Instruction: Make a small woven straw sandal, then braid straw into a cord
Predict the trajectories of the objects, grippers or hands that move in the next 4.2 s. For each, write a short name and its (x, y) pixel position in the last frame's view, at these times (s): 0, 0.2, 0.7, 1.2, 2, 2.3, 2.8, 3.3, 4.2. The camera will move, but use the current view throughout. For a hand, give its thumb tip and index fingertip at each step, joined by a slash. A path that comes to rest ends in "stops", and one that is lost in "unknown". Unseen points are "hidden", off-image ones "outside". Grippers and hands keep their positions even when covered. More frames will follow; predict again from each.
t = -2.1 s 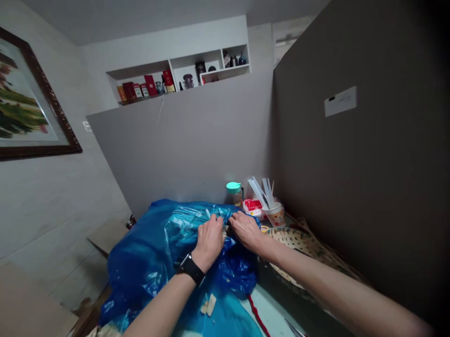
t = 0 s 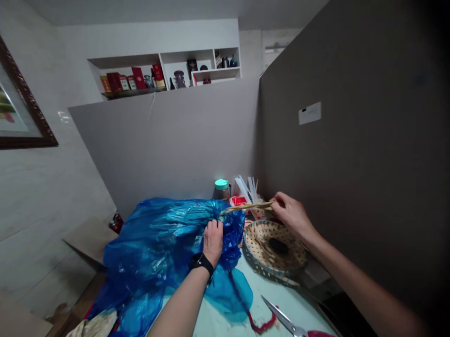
blue plastic bag: (169, 251) (165, 252) (174, 263) (174, 263) (174, 263) (174, 263) (174, 263) (174, 263) (178, 242)
dried straw husk: (247, 207) (247, 206) outside outside (235, 311) (244, 321) outside (254, 306) (141, 329)
thin straw strip: hidden hidden hidden (323, 333) outside hidden hidden hidden hidden
left hand: (223, 230)/(222, 225) (231, 236)/(227, 228) (296, 325)/(279, 289) (287, 325)/(285, 330) (245, 298)/(242, 312) (257, 304)/(257, 316) outside/(290, 331) (267, 288)/(253, 291) (157, 303)/(152, 307)
right hand: (273, 203)/(273, 206) (286, 205)/(293, 210) (290, 257)/(295, 255) (291, 269)/(296, 268) (331, 273)/(330, 278) outside (305, 331)/(298, 325) (257, 284)/(257, 286) (221, 305)/(210, 284)

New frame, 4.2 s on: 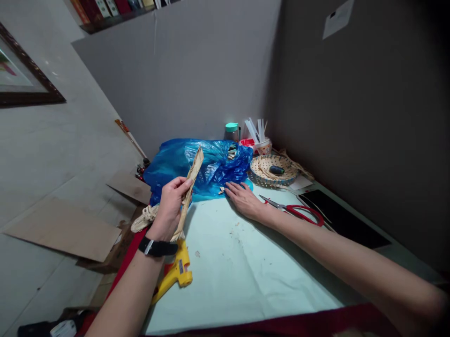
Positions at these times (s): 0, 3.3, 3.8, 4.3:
dried straw husk: (188, 191) (215, 171) (250, 187) hidden
left hand: (196, 180)/(192, 185) (221, 167)/(223, 169) (254, 184)/(254, 186) unknown
right hand: (232, 198)/(224, 190) (256, 221)/(257, 205) unknown

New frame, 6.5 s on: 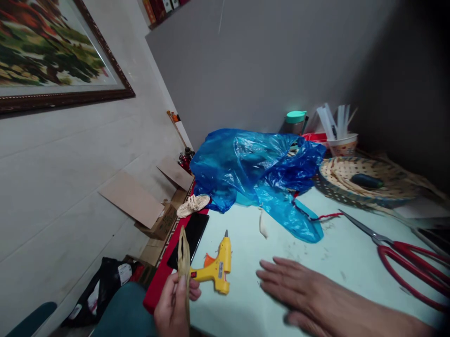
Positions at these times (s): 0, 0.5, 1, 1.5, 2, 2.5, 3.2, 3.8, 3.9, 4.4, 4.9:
blue plastic bag: (253, 170) (253, 170) (253, 170) (253, 170) (253, 170) (253, 170) (253, 170) (253, 170) (253, 170) (253, 170) (244, 161)
dried straw husk: (184, 279) (242, 287) (324, 222) (350, 174) (347, 158) (354, 156) (352, 157) (357, 158) (353, 155) (435, 137) (363, 129)
left hand: (186, 275)/(188, 281) (246, 278)/(236, 267) (331, 210)/(320, 215) (353, 156)/(334, 156) (342, 144)/(328, 148) (347, 140)/(336, 144) (354, 148)/(345, 141) (353, 146)/(344, 143) (352, 147)/(346, 145) (362, 190)/(351, 192) (289, 146)/(299, 145)
right hand: (286, 314)/(255, 282) outside/(392, 296) outside (348, 166)/(339, 171) (351, 147)/(337, 153) (360, 143)/(346, 150) (361, 140)/(353, 150) (372, 138)/(360, 148) (368, 139)/(355, 147) (421, 110)/(399, 128) (338, 120)/(330, 125)

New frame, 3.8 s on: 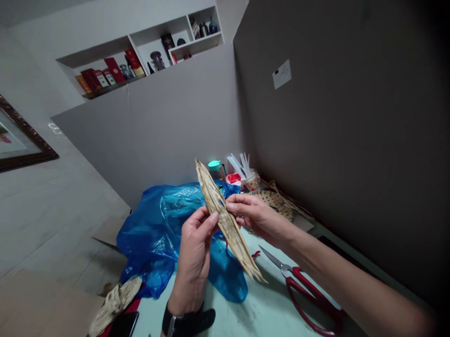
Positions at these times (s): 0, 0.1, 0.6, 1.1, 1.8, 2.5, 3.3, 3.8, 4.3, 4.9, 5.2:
blue plastic bag: (169, 231) (169, 231) (169, 231) (172, 222) (174, 228) (173, 230) (181, 222) (173, 228) stops
dried straw husk: (226, 221) (225, 218) (262, 195) (243, 181) (220, 188) (218, 187) (222, 182) (225, 181) (223, 182) (222, 178) (221, 177)
left hand: (221, 212)/(221, 206) (222, 212)/(223, 207) (248, 239)/(246, 241) (209, 197)/(217, 194) (207, 195)/(209, 196) (215, 192)/(212, 195) (212, 197)/(215, 197) (212, 191)/(210, 192) (211, 191)/(210, 193) (209, 194)/(211, 195) (215, 190)/(215, 185)
right hand: (227, 206)/(228, 211) (225, 207)/(226, 209) (248, 180)/(248, 188) (228, 177)/(225, 180) (220, 194)/(221, 190) (220, 192)/(222, 189) (221, 192)/(221, 189) (218, 189)/(220, 188) (220, 190)/(223, 191) (219, 186)/(218, 186) (217, 185)/(221, 186)

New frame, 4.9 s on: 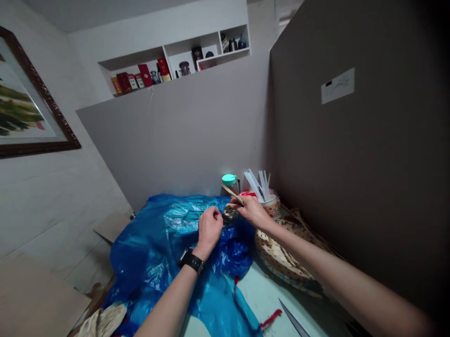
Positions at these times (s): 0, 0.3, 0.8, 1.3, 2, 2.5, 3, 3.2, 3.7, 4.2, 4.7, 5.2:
dried straw husk: (237, 198) (236, 196) (256, 193) (251, 198) (258, 208) (265, 216) (264, 220) (262, 219) (261, 217) (260, 216) (248, 198) (249, 198)
broad dried straw husk: (230, 213) (231, 209) (237, 208) (235, 205) (235, 208) (235, 210) (234, 207) (238, 209) (234, 203) (232, 200) (228, 197) (239, 197)
left hand: (219, 213)/(222, 216) (227, 210)/(228, 203) (222, 211)/(224, 208) (245, 224)/(252, 216) (237, 224)/(243, 213) (235, 224)/(238, 226) (228, 217)/(236, 208) (233, 210)/(236, 203) (230, 206)/(232, 203) (225, 202)/(229, 206) (222, 199)/(226, 202) (229, 199)/(239, 198)
right hand: (233, 206)/(231, 206) (230, 205)/(234, 205) (250, 201)/(252, 204) (240, 200)/(241, 197) unknown

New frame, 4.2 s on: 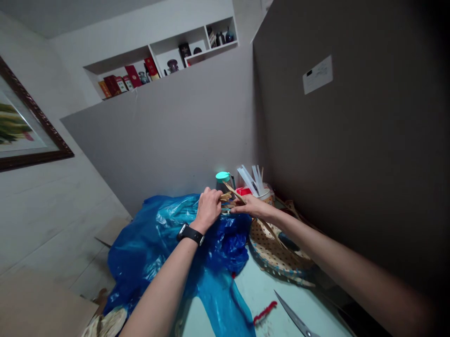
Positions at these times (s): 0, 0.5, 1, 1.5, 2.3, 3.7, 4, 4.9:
blue plastic bag: (171, 250) (171, 248) (171, 249) (171, 249) (176, 250) hidden hidden (161, 255)
dried straw husk: (253, 212) (241, 195) (242, 195) (259, 169) (249, 202) hidden hidden hidden
broad dried straw husk: (226, 198) (221, 195) (231, 194) (236, 197) (264, 256) (198, 230) (191, 242) (187, 245)
left hand: (219, 200)/(223, 204) (215, 198)/(219, 200) (221, 197)/(231, 195) (226, 199)/(238, 194) (304, 295)/(303, 289) (223, 214)/(226, 211) (218, 229)/(223, 218) (220, 229)/(224, 228)
right hand: (231, 212)/(231, 210) (222, 202)/(221, 200) (234, 184)/(235, 194) (249, 172)/(247, 175) (241, 205)/(243, 202) unknown

